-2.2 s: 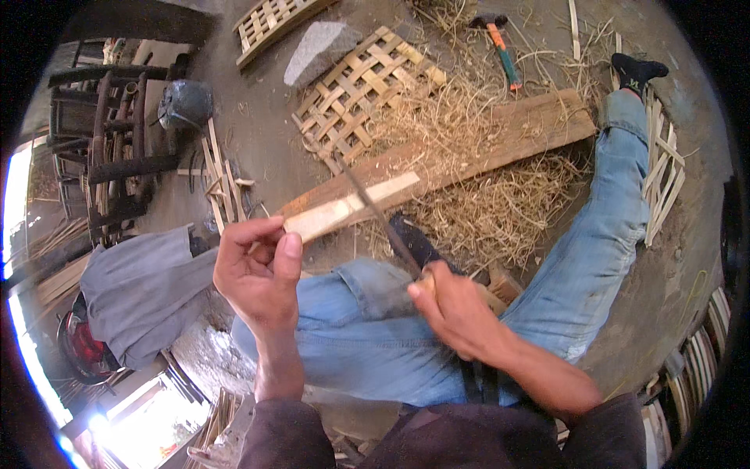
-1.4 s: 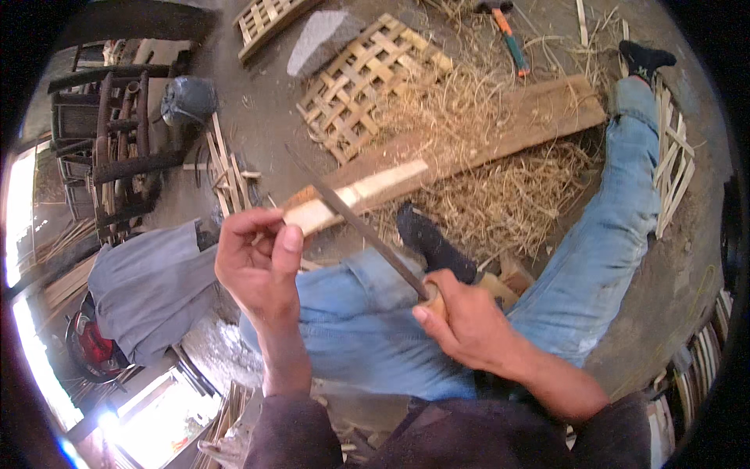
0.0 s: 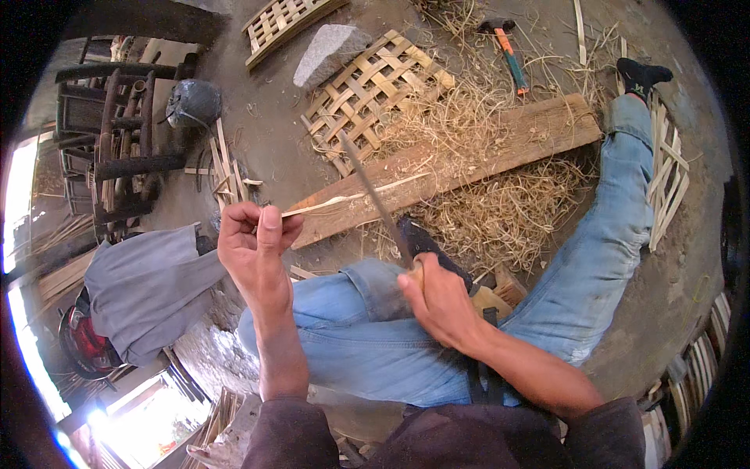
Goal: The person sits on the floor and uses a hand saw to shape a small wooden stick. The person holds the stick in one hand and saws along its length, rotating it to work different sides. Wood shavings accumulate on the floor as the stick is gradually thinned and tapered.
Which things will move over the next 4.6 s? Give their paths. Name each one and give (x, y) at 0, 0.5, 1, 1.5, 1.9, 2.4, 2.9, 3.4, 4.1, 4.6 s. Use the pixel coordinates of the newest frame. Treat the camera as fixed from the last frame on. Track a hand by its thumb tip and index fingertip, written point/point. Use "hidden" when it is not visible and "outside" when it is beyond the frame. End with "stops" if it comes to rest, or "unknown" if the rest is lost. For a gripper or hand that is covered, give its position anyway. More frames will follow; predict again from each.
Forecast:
flat pale bamboo strip: (352, 197) (342, 192) (342, 195) (338, 197) (340, 195) (356, 204) (333, 187) (334, 195) (336, 197) (344, 190)
long knife with wooden handle: (391, 230) (401, 234) (351, 260) (358, 250) (388, 233) (345, 256) (371, 237) (355, 247) (373, 218) (344, 260)
left hand: (269, 208)/(262, 210) (262, 210)/(259, 197) (266, 216)/(261, 210) (263, 216)/(254, 202) (266, 216)/(259, 204) (276, 220)/(268, 213) (266, 217)/(254, 209) (270, 220)/(260, 207) (271, 226)/(262, 216) (274, 233)/(266, 220)
right hand: (399, 288)/(419, 274) (414, 285)/(433, 276) (365, 315)/(384, 295) (365, 306)/(384, 291) (397, 287)/(414, 274) (381, 326)/(400, 299) (394, 311)/(413, 291) (367, 305)/(386, 286) (383, 275)/(403, 267) (384, 306)/(402, 287)

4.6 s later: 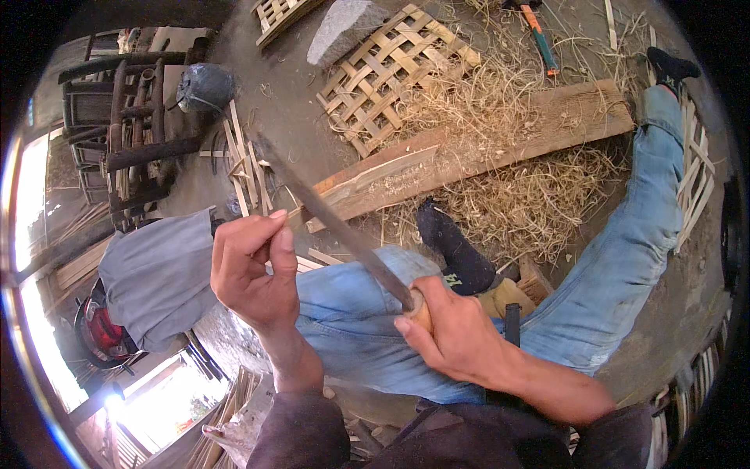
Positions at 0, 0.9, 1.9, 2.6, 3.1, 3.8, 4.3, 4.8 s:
flat pale bamboo strip: (361, 178) (417, 244) (342, 180) (382, 159) (386, 165) (345, 187) stops
long knife with wooden handle: (361, 252) (453, 212) (413, 228) (411, 200) (470, 181) (466, 190) (412, 234) (444, 201)
left hand: (283, 226)/(273, 214) (399, 344)/(401, 320) (250, 231)/(271, 179) (274, 241)/(296, 200) (270, 239)/(297, 196) (236, 216)/(233, 173) (228, 211)/(226, 189) (219, 204)/(223, 181)
right hand: (404, 305)/(424, 283) (418, 235)/(426, 231) (432, 284)/(444, 244) (448, 246)/(459, 229) (479, 215)/(490, 205) (480, 232)/(492, 222) (408, 258)/(424, 241) (456, 233)/(470, 223)

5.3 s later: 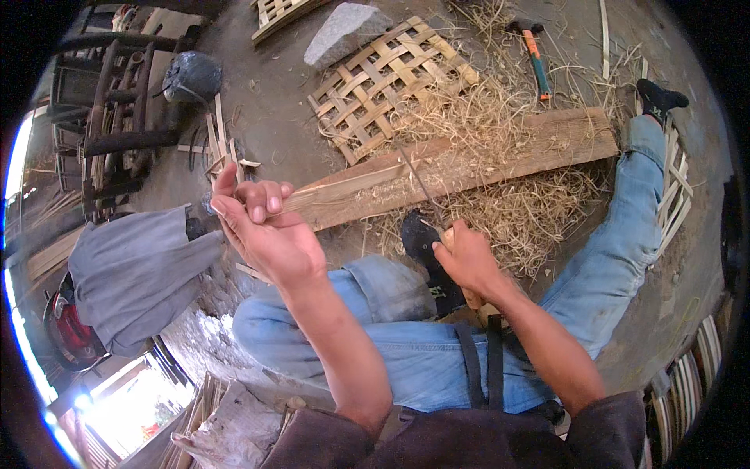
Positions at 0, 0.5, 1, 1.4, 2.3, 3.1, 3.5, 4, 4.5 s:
flat pale bamboo strip: (328, 192) (334, 187) (335, 189) (339, 192) (340, 194) (336, 190) (335, 195) (372, 194) (367, 186)
long knife with wooden handle: (431, 204) (372, 223) (355, 238) (374, 232) (369, 241) (417, 201) (441, 201) (372, 229) (438, 197)
left hand: (207, 202)/(229, 164) (213, 207)/(237, 183) (215, 208)/(238, 203) (218, 217)/(243, 215) (222, 211)/(244, 211) (217, 210)/(241, 209) (225, 228)/(241, 220) (249, 215)/(274, 205) (249, 207)/(274, 196)
right hand: (437, 244)/(453, 232) (377, 268)/(391, 249) (372, 282)/(388, 263) (383, 283)/(398, 266) (389, 279)/(402, 265) (439, 234)/(448, 225) (456, 244)/(466, 236) (408, 278)/(421, 251) (459, 240)/(470, 229)

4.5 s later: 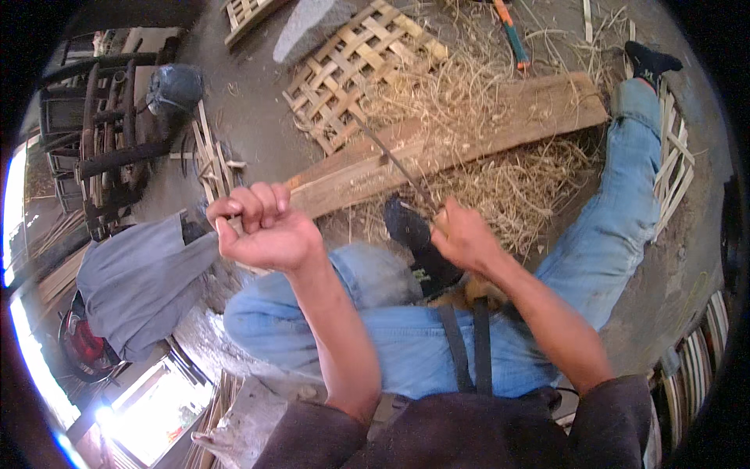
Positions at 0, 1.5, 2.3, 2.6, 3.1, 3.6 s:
flat pale bamboo strip: (322, 188) (300, 182) (309, 193) (307, 179) stops
long knife with wooden handle: (416, 188) (353, 226) (368, 236) (348, 230) (356, 232) (357, 212)
left hand: (215, 220)/(235, 208) (226, 204)/(232, 187) (227, 202)/(232, 187) (227, 205)/(232, 191) (226, 202)/(234, 189) (224, 198)/(233, 189)
right hand: (440, 230)/(452, 218) (375, 280)/(384, 253) (392, 283)/(402, 254) (387, 282)/(395, 253) (386, 287)/(399, 261) (394, 273)/(404, 242)

